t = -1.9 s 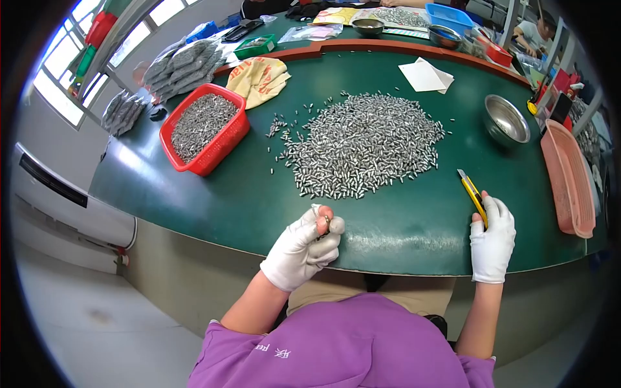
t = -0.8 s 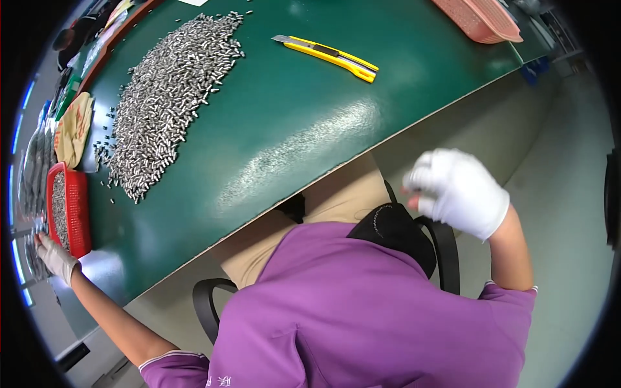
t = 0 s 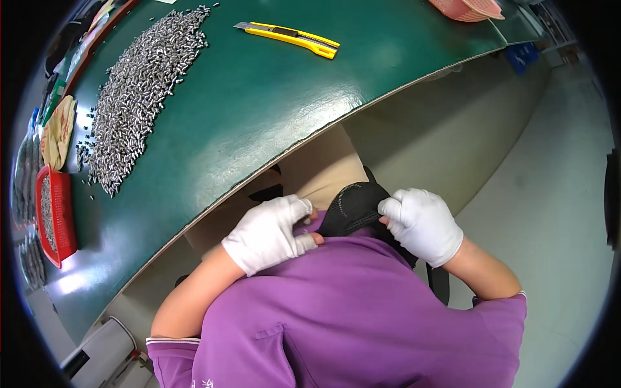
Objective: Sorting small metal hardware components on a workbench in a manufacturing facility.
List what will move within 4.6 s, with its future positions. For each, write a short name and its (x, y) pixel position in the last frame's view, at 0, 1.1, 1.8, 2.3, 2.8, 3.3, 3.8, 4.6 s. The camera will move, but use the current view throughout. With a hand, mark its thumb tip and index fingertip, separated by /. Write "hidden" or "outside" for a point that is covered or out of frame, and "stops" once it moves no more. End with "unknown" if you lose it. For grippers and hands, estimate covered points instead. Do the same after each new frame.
black device with orange label: hidden hidden hidden hidden hidden (387, 219) (386, 222) (389, 236)
left hand: (319, 241)/(309, 218) (263, 200)/(257, 195) (262, 200)/(259, 193) (309, 215)/(333, 197) (330, 232)/(325, 225) (332, 230)/(331, 222) (360, 200)/(368, 182) (374, 201)/(372, 198)
right hand: (385, 218)/(393, 216) (420, 223)/(418, 217) (417, 215)/(417, 213) (308, 173)/(313, 174) (407, 220)/(406, 218) (387, 240)/(412, 208) (384, 245)/(403, 219) (384, 267)/(403, 237)

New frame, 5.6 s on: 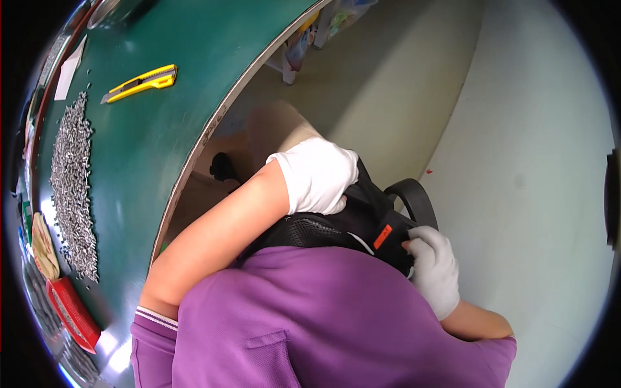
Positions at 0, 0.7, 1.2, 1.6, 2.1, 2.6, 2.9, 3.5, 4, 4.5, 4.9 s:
black device with orange label: (386, 236) (386, 242) (374, 233) (373, 232) (385, 234) (380, 237) (379, 235) (373, 240) (370, 226) (327, 217) (308, 222)
left hand: (336, 199)/(331, 183) (329, 200)/(334, 185) (288, 181)/(294, 167) (299, 169)/(292, 149) (314, 203)/(324, 187) (314, 191)/(321, 184) (309, 203)/(319, 187) (322, 194)/(324, 171) (309, 197)/(318, 185) (307, 183)/(313, 182) (316, 183)/(319, 179)
right hand: (398, 262)/(406, 244) (397, 274)/(408, 250) (388, 264)/(396, 239) (387, 261)/(394, 238) (394, 269)/(406, 242) (389, 270)/(399, 245) (390, 266)/(399, 242) (393, 260)/(390, 244) (380, 257)/(390, 226) (341, 244)/(340, 204) (319, 242)/(323, 202)

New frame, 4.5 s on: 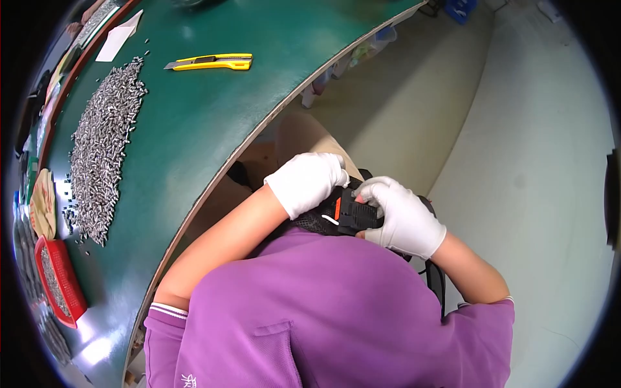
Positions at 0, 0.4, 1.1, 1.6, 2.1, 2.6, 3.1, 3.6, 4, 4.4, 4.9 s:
black device with orange label: (349, 211) (332, 215) (357, 205) (372, 209) hidden hidden hidden hidden hidden hidden hidden
left hand: (331, 184)/(337, 184) (341, 183)/(344, 179) (327, 220)/(325, 196) (344, 223)/(354, 204) (358, 221)/(373, 207) (353, 223)/(375, 213) (339, 208)/(347, 192) (287, 230)/(283, 208) (286, 225)/(280, 208) (279, 224)/(272, 214) (271, 220)/(265, 209)
right hand: (360, 236)/(362, 201) (341, 233)/(347, 198) (395, 220)/(403, 194) (388, 224)/(397, 202) (396, 206)/(398, 203) (410, 224)/(407, 216) (411, 226)/(412, 224) (392, 252)/(395, 235) (345, 192)/(346, 181) (296, 204)/(298, 199) (394, 205)/(394, 197)

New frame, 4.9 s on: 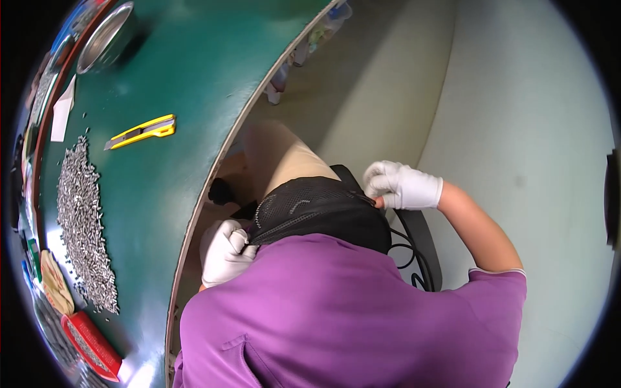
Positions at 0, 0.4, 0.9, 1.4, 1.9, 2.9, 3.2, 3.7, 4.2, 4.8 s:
left hand: (255, 248)/(245, 242) (254, 247)/(246, 240) (235, 256)/(219, 237) (112, 342)/(121, 317) (77, 246)/(84, 247) (90, 236)/(102, 235) (91, 236)/(102, 233) (91, 241)/(104, 235) (91, 236)/(101, 229) (85, 241)/(91, 237)
right hand: (375, 210)/(373, 201) (397, 240)/(397, 239) (332, 217)/(317, 210) (106, 182)/(105, 184) (97, 206)/(90, 202) (100, 227)/(89, 227) (97, 229)/(86, 228) (101, 231)/(92, 228) (94, 213)/(88, 209) (109, 198)/(104, 195)

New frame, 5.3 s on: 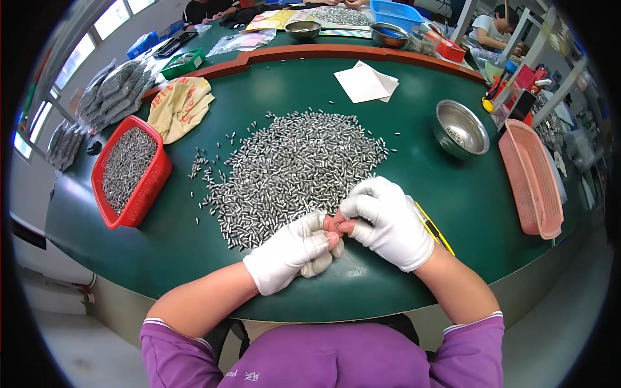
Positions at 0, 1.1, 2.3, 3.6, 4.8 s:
left hand: (336, 235)/(339, 236) (327, 224)/(340, 231) stops
right hand: (342, 227)/(342, 218) (352, 212)/(350, 207) (355, 210)/(353, 204) stops

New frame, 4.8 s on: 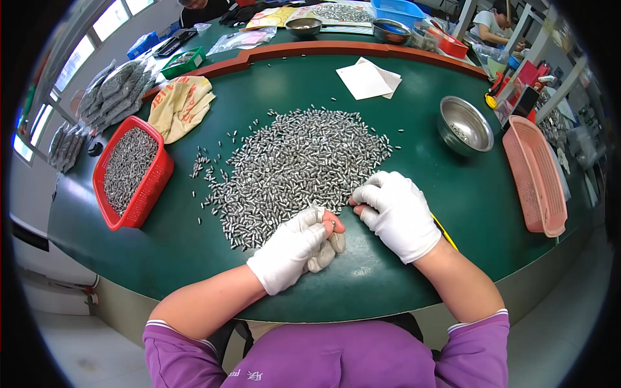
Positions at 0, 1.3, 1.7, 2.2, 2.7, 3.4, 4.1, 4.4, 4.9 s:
right hand: (359, 209)/(359, 202) (348, 226)/(345, 218) (352, 220)/(352, 212) (343, 225)/(348, 216) (347, 219)/(346, 211) (347, 224)/(348, 220) (340, 231)/(340, 221) (344, 227)/(339, 219) (349, 213)/(353, 204)

